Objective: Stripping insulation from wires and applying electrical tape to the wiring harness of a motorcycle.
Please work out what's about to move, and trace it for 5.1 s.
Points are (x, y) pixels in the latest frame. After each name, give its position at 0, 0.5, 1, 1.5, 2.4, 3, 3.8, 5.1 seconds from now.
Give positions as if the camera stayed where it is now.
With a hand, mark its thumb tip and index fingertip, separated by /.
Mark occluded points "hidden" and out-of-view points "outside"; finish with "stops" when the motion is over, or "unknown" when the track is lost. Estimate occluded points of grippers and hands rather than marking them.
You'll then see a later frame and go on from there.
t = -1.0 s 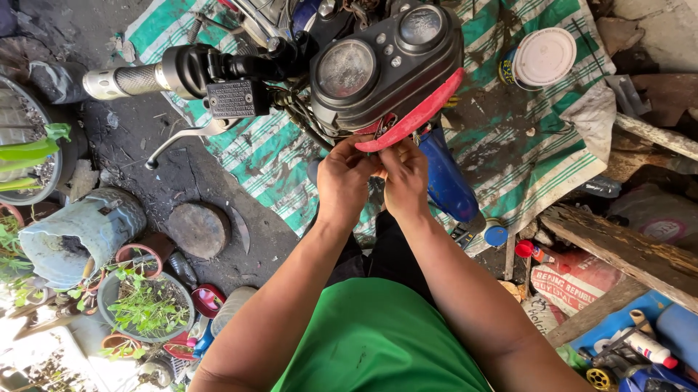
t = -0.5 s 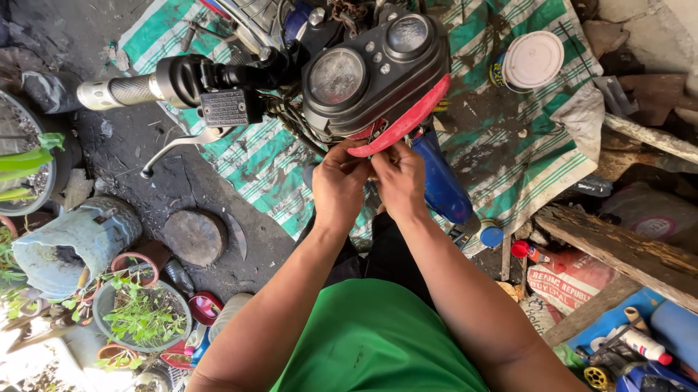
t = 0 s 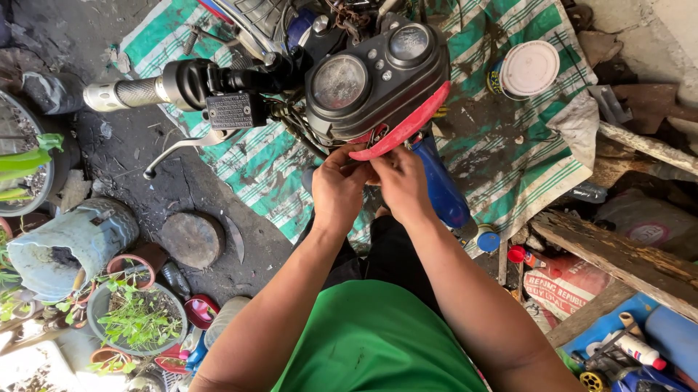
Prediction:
left hand: (370, 168)/(369, 151) (369, 169)/(367, 146) (369, 169)/(366, 146) (370, 168)/(367, 145) (370, 172)/(368, 150) (369, 172)/(366, 144) (369, 170)/(353, 147) (369, 166)/(359, 145)
right hand: (373, 154)/(368, 158) (375, 157)/(376, 156) (375, 154)/(376, 153) (374, 155)/(373, 148) (375, 154)/(374, 151) (377, 157)/(376, 152) (378, 158)/(378, 155) (381, 161)/(383, 155)

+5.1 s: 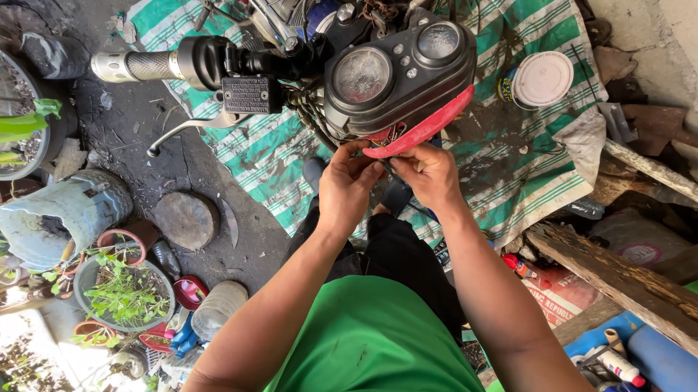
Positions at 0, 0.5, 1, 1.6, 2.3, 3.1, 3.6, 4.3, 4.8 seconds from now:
right hand: (391, 160)/(393, 155) (390, 163)/(396, 160) (390, 164)/(396, 160) (385, 166)/(390, 160) (388, 171)/(388, 164) (390, 165)/(391, 160) (386, 174)/(386, 161) (385, 160)/(383, 152) (385, 156)/(380, 152)

